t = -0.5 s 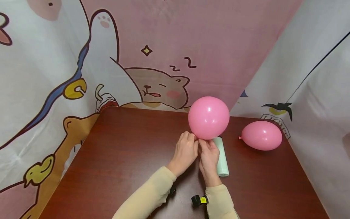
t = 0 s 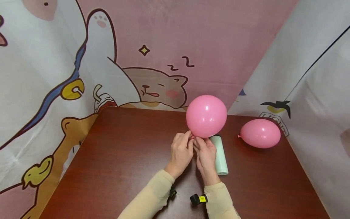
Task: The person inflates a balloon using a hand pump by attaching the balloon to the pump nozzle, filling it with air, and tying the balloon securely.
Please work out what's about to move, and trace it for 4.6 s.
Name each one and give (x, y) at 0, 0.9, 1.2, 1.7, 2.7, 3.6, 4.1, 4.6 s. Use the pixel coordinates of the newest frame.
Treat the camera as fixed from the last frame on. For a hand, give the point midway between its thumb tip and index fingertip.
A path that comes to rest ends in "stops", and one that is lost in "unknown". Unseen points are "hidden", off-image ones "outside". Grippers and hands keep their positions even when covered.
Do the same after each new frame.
pink balloon: (207, 116) (201, 117) (202, 117) (201, 121) (195, 122) (176, 109) (186, 120) (204, 119)
left hand: (196, 135) (194, 136) (193, 137) (193, 141) (188, 146) (179, 137) (191, 149) (193, 157)
right hand: (201, 135) (198, 136) (199, 137) (199, 138) (195, 141) (200, 140) (192, 133) (204, 127)

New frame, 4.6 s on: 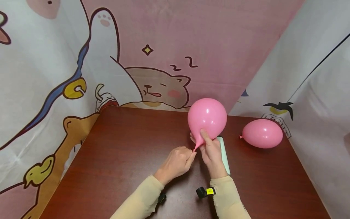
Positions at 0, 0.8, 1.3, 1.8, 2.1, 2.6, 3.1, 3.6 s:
pink balloon: (207, 119) (199, 124) (193, 126) (196, 129) (188, 130) (174, 130) (153, 122) hidden
left hand: (195, 158) (192, 157) (191, 155) (185, 149) (178, 147) (166, 141) (147, 132) unknown
right hand: (207, 128) (200, 135) (203, 134) (210, 133) (209, 135) (207, 138) (217, 136) unknown

